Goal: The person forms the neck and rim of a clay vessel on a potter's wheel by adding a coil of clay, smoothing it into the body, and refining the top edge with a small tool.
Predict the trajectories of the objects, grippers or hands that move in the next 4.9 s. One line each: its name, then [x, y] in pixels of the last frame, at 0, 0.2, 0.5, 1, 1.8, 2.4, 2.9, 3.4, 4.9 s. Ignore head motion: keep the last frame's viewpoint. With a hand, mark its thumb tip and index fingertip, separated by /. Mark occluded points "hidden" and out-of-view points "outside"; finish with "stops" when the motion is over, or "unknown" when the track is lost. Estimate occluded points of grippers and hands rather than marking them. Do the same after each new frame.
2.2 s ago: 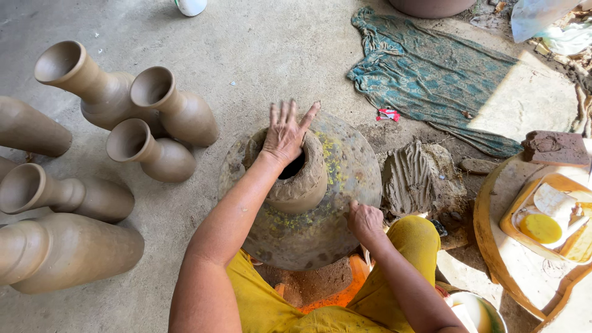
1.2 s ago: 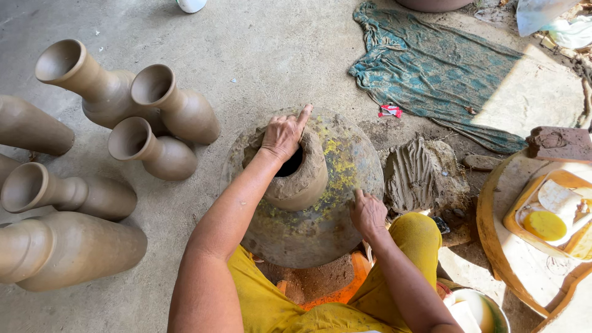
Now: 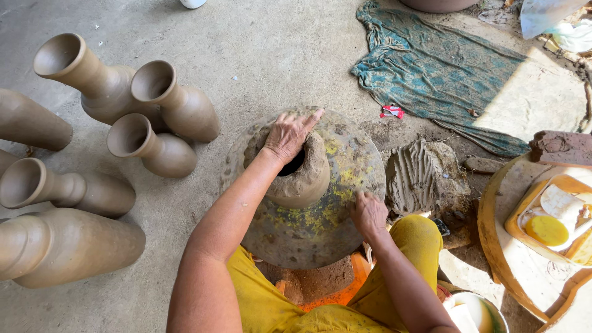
left hand: [297, 125]/[326, 106] [300, 137]/[310, 96] [295, 130]/[320, 105] [296, 134]/[319, 105] [300, 126]/[325, 108] [296, 136]/[318, 107] [292, 144]/[306, 97] [300, 128]/[327, 101] [294, 126]/[321, 102]
right hand: [357, 202]/[361, 196] [359, 202]/[364, 190] [359, 190]/[366, 180] [357, 195]/[365, 189] [364, 195]/[370, 181] [360, 205]/[370, 190] [353, 208]/[366, 201] [365, 207]/[366, 189] [361, 200]/[365, 189]

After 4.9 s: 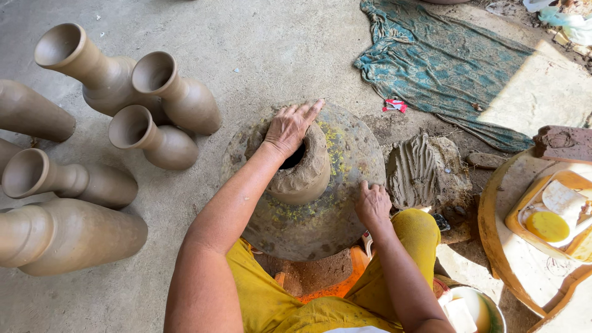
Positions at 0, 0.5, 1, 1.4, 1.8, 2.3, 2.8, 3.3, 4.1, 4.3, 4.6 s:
left hand: [296, 119]/[324, 95] [289, 124]/[312, 96] [288, 132]/[302, 93] [286, 125]/[298, 87] [290, 121]/[310, 96] [288, 127]/[303, 90] [292, 134]/[299, 91] [289, 118]/[314, 95] [294, 139]/[298, 84] [293, 127]/[307, 87] [301, 120]/[322, 88]
right hand: [362, 195]/[367, 184] [357, 192]/[366, 183] [356, 199]/[364, 195] [353, 200]/[365, 198] [361, 194]/[365, 187] [358, 191]/[367, 182] [358, 205]/[364, 201] [358, 200]/[366, 199] [362, 195]/[367, 186] [360, 199]/[364, 200] [360, 194]/[366, 183]

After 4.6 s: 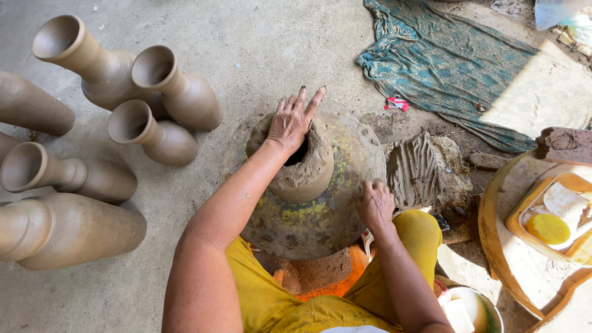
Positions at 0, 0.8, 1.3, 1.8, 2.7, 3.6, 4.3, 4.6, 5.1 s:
left hand: [302, 117]/[325, 85] [295, 124]/[311, 84] [291, 123]/[316, 90] [291, 123]/[280, 97] [230, 195]/[227, 204] [336, 266]/[335, 266] [339, 273]/[334, 267] [339, 278]/[336, 276] [259, 211]/[239, 203]
right hand: [361, 193]/[368, 181] [354, 197]/[366, 188] [355, 197]/[368, 192] [352, 201]/[369, 181] [324, 130]/[323, 122] [325, 138]/[326, 131] stops

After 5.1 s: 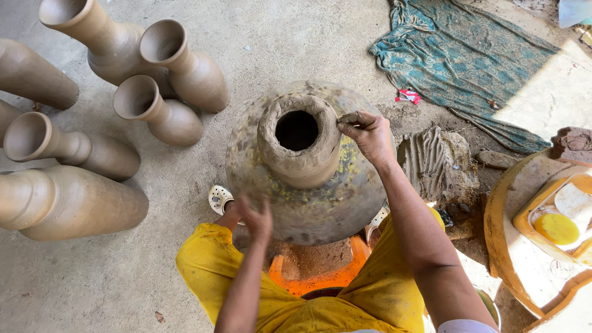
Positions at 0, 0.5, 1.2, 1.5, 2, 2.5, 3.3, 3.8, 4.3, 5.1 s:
left hand: [266, 196]/[246, 187] [283, 230]/[282, 232] [331, 257]/[328, 249] [328, 258]/[325, 250] [325, 266]/[324, 258] [323, 274]/[320, 264] [234, 189]/[230, 199] [344, 267]/[344, 260] [342, 265]/[339, 254] [275, 202]/[271, 207]
right hand: [340, 129]/[340, 122] [342, 129]/[343, 122] [517, 140]/[537, 140] outside [485, 271]/[496, 267] [443, 300]/[442, 304] [464, 205]/[462, 184] [273, 125]/[263, 97] [311, 105]/[311, 80] [309, 106]/[311, 80]

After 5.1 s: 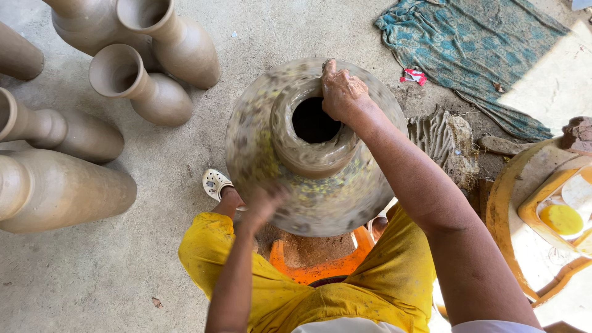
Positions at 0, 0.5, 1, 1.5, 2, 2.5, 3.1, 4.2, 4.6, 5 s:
left hand: [285, 197]/[280, 202] [261, 202]/[245, 207] [287, 216]/[283, 211] [357, 255]/[352, 246] [357, 259]/[351, 248] [358, 260]/[352, 248] [240, 154]/[213, 148] [250, 184]/[229, 185] [263, 193]/[235, 196] [268, 179]/[242, 169]
right hand: [331, 98]/[335, 67] [332, 96]/[338, 60] [335, 90]/[335, 56] [336, 93]/[336, 58] [339, 94]/[335, 49] [336, 97]/[333, 48] [338, 95]/[333, 50] [324, 101]/[338, 48] [394, 117]/[399, 124] [410, 123]/[415, 125]

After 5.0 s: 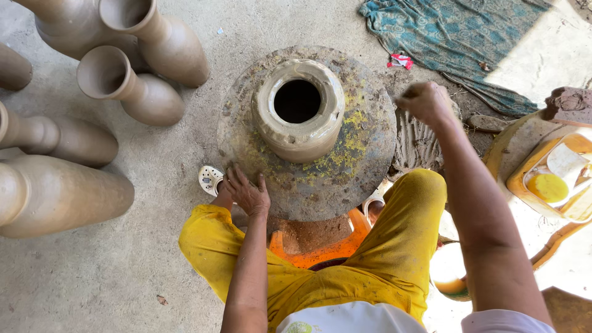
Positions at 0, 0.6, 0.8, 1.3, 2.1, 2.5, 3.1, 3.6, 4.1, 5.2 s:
right hand: [395, 106]/[400, 107] [340, 92]/[325, 88] [345, 80]/[327, 87] [326, 84]/[312, 83] [320, 85]/[317, 86] [327, 84]/[325, 88] [344, 85]/[315, 80] [350, 85]/[338, 99] [344, 86]/[329, 94] [360, 119]/[360, 121]

